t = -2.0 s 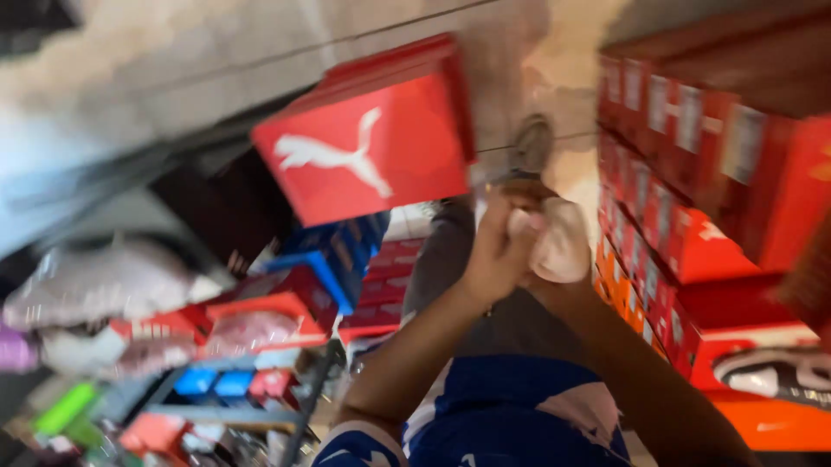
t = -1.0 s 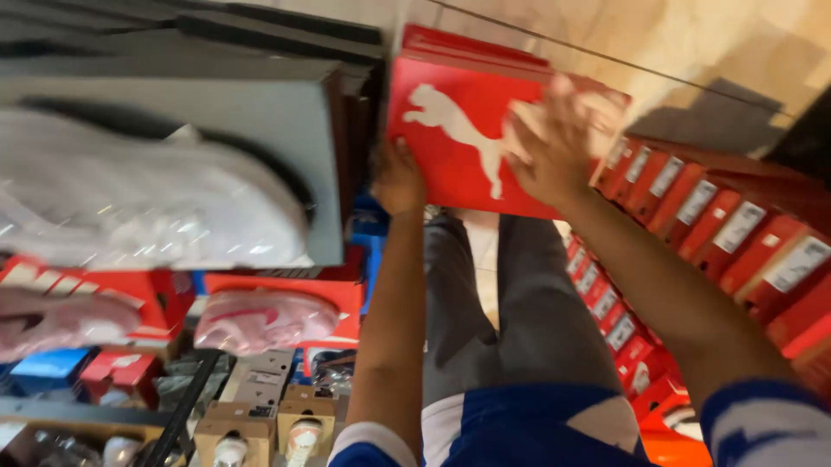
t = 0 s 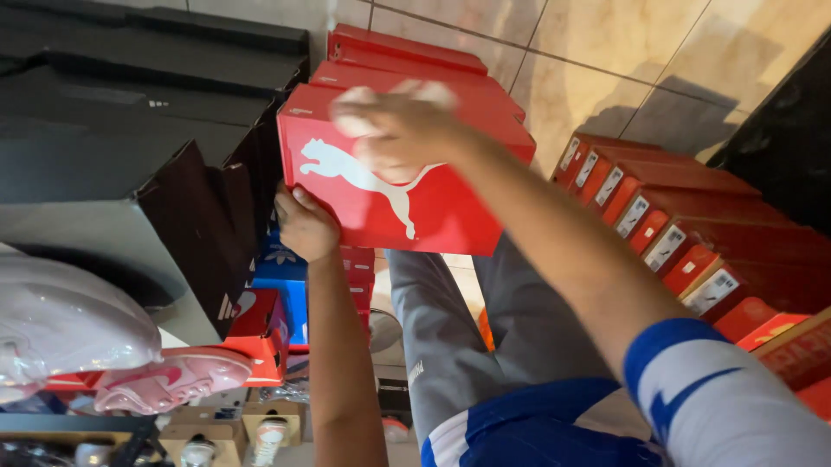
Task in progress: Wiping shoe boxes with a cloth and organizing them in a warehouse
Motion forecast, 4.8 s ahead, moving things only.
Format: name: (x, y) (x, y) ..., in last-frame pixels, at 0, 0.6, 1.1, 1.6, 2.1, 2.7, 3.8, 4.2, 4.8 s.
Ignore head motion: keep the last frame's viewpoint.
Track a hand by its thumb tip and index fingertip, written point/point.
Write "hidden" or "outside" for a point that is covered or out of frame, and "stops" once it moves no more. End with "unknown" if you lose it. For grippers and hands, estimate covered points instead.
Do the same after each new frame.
pale pink cloth: (387, 114) (491, 147) (518, 177) (415, 219) (444, 249) (322, 200) (238, 223) (331, 32) outside
red Puma shoe box: (403, 175) (403, 175) (403, 175) (403, 175) (403, 175) (403, 175) (448, 196) (433, 155) (446, 143)
left hand: (296, 188)/(283, 182) (294, 181)/(282, 173) (297, 172)/(286, 163) (301, 168)/(286, 158) (319, 177)/(304, 167) (345, 221)/(333, 203) (241, 240)/(271, 214) (373, 89)/(353, 67) (384, 33)/outside
right hand: (375, 152)/(346, 114) (454, 171)/(444, 149) (503, 175)/(508, 178) (432, 197)/(422, 187) (514, 233)/(509, 234) (442, 225)/(484, 172) (606, 201)/(591, 162) (550, 128)/(571, 86) (544, 130)/(563, 93)

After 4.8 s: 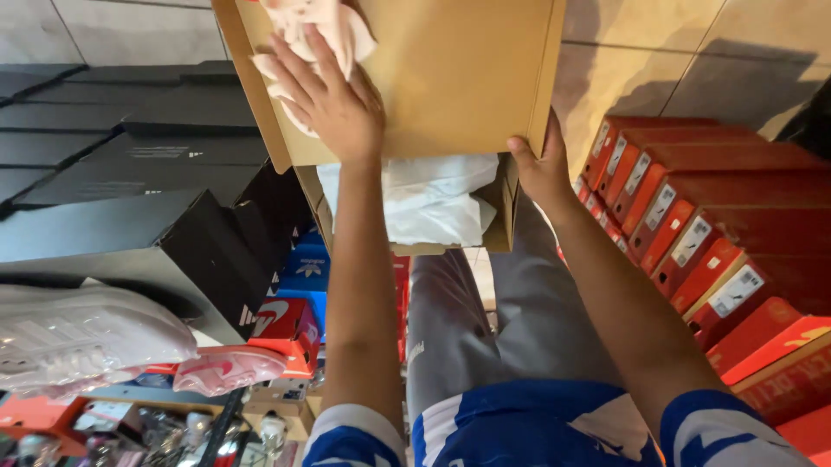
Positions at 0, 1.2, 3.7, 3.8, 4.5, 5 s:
pale pink cloth: (318, 45) (362, 358) (627, 110) (629, 111) (638, 95) (542, 126)
red Puma shoe box: (415, 162) (416, 206) (688, 70) (690, 70) (670, 91) (701, 81)
left hand: (357, 69)/(322, 27) (346, 336)/(353, 344) (626, 80)/(611, 70) (628, 81)/(612, 71) (626, 80)/(606, 73) (498, 141)/(515, 132)
right hand: (511, 140)/(527, 102) (545, 194)/(541, 155) (779, 68)/(781, 60) (779, 68)/(781, 60) (723, 86)/(772, 73) (562, 180)/(559, 123)

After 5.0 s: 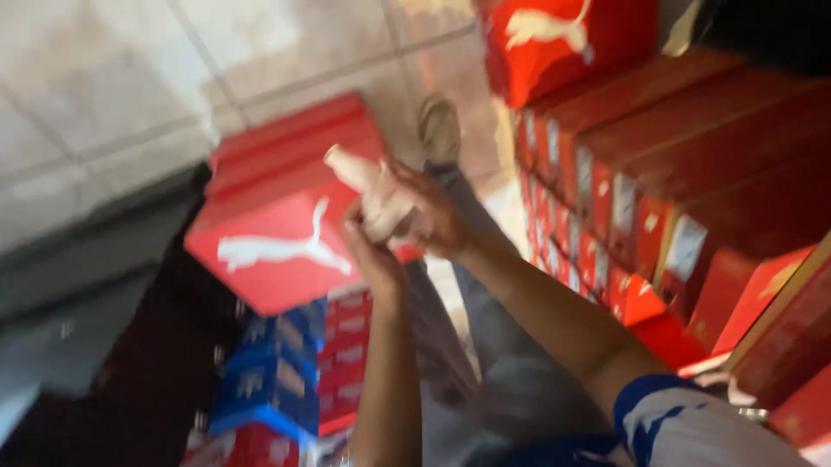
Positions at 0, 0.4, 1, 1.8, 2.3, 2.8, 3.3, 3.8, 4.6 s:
pale pink cloth: (377, 192) (325, 223) (310, 186) (319, 170) (339, 259) (370, 242) (414, 191) (328, 282) (220, 254)
red Puma shoe box: (292, 240) (292, 240) (292, 240) (292, 240) (292, 240) (292, 240) (292, 240) (292, 240) (325, 217)
left hand: (345, 221)/(362, 202) (294, 277)/(254, 276) (301, 267)/(257, 272) (315, 259)/(256, 275) (305, 265)/(263, 268) (300, 265)/(262, 267) (300, 258)/(258, 263) (306, 258)/(263, 260) (235, 254)/(211, 255)
right hand: (407, 248)/(388, 184) (330, 267)/(307, 244) (302, 213)/(285, 187) (336, 175)/(316, 158) (334, 290)/(316, 286) (358, 280)/(345, 273) (405, 178)/(411, 161) (301, 282)/(296, 269) (369, 231)/(389, 165)

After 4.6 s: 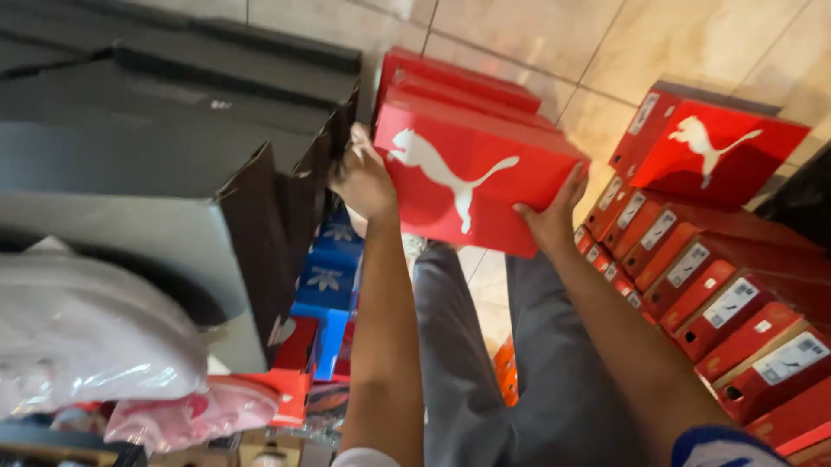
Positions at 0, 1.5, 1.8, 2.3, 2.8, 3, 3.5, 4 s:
pale pink cloth: (360, 145) (489, 77) (626, 152) (480, 57) (443, 261) (410, 318) (414, 194) (488, 201)
red Puma shoe box: (474, 175) (482, 173) (482, 171) (483, 166) (508, 178) (474, 188) (472, 175) (534, 146)
left hand: (372, 155)/(352, 141) (511, 113)/(480, 88) (617, 174)/(637, 150) (511, 117)/(509, 89) (432, 264)/(438, 259) (377, 304)/(394, 310) (412, 160)/(376, 131) (495, 161)/(475, 167)
right hand: (509, 210)/(580, 166) (659, 165)/(646, 155) (675, 158)/(654, 149) (690, 153)/(654, 144) (619, 198)/(579, 177) (528, 247)/(520, 198) (547, 213)/(580, 201) (692, 130)/(656, 129)

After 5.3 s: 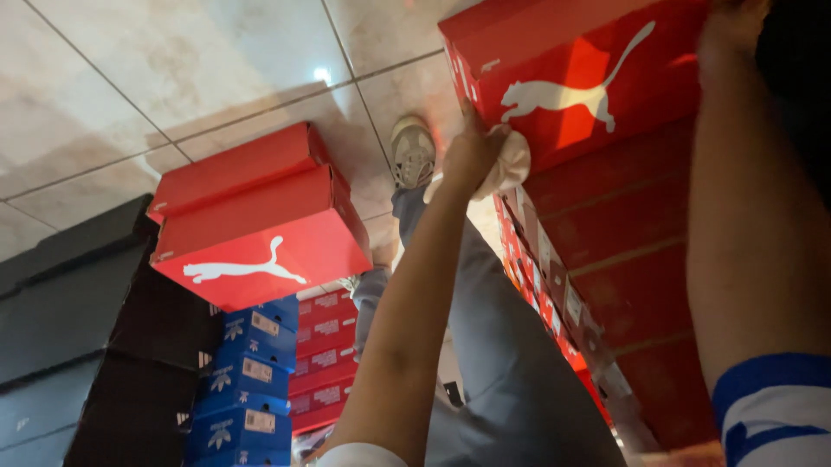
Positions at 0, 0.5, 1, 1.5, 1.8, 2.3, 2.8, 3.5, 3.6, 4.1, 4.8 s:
pale pink cloth: (500, 165) (272, 235) (313, 196) (210, 240) (319, 138) (316, 223) (326, 210) (374, 244) (335, 251) (286, 288) (218, 216)
red Puma shoe box: (578, 80) (560, 50) stops
red Puma shoe box: (260, 246) (260, 246) (260, 246) (260, 246) (260, 246) (260, 246) (260, 246) (260, 246) (260, 246) (260, 246) (235, 252)
left hand: (494, 124)/(472, 109) (255, 257)/(262, 249) (248, 256)/(222, 256) (251, 262)/(229, 258) (255, 254)/(236, 249) (260, 247)/(241, 246) (255, 246)/(236, 245) (249, 250)/(231, 250) (247, 253)/(228, 253) (292, 293)/(274, 286) (206, 232)/(224, 225)
right hand: outside (299, 240)/(270, 205) (323, 220)/(295, 204) (205, 234)/(200, 218) (320, 155)/(337, 148) (333, 237)/(316, 228) (342, 235)/(327, 225) (370, 224)/(357, 231) (331, 236)/(321, 246) (287, 269)/(282, 285) (332, 223)/(344, 182)

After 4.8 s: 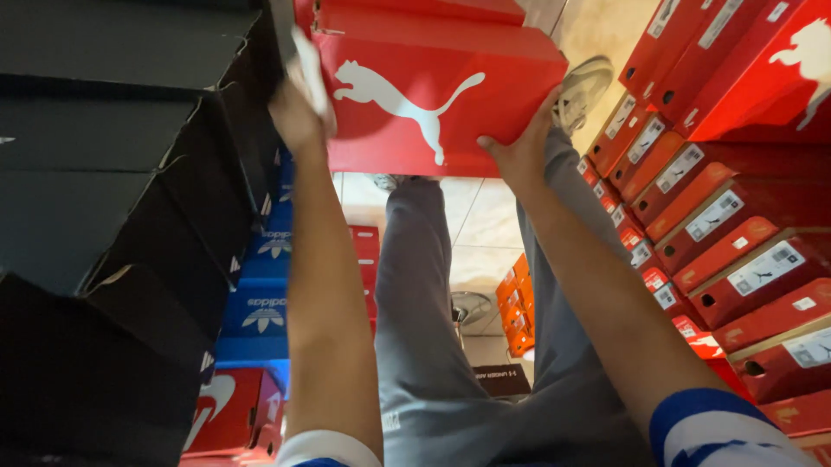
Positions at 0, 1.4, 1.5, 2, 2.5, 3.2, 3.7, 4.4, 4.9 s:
pale pink cloth: (312, 78) outside outside (461, 140) (371, 192) (503, 184) (695, 182) (705, 179) (649, 144)
red Puma shoe box: (435, 101) (407, 86) (410, 80) (421, 78) (430, 101) (565, 38) (792, 88) (774, 111) (760, 104)
left hand: (290, 88)/(307, 93) (465, 23)/outside outside (422, 141)/(435, 130) (357, 138)/(305, 126) (508, 107)/(474, 113) (722, 124)/(694, 118) (745, 120)/(706, 115) (631, 100)/(637, 87)
right hand: (483, 140)/(555, 90) (543, 57)/(562, 10) (540, 53)/(554, 10) (553, 89)/(569, 57) (505, 108)/(540, 80) (751, 14)/outside outside outside outside

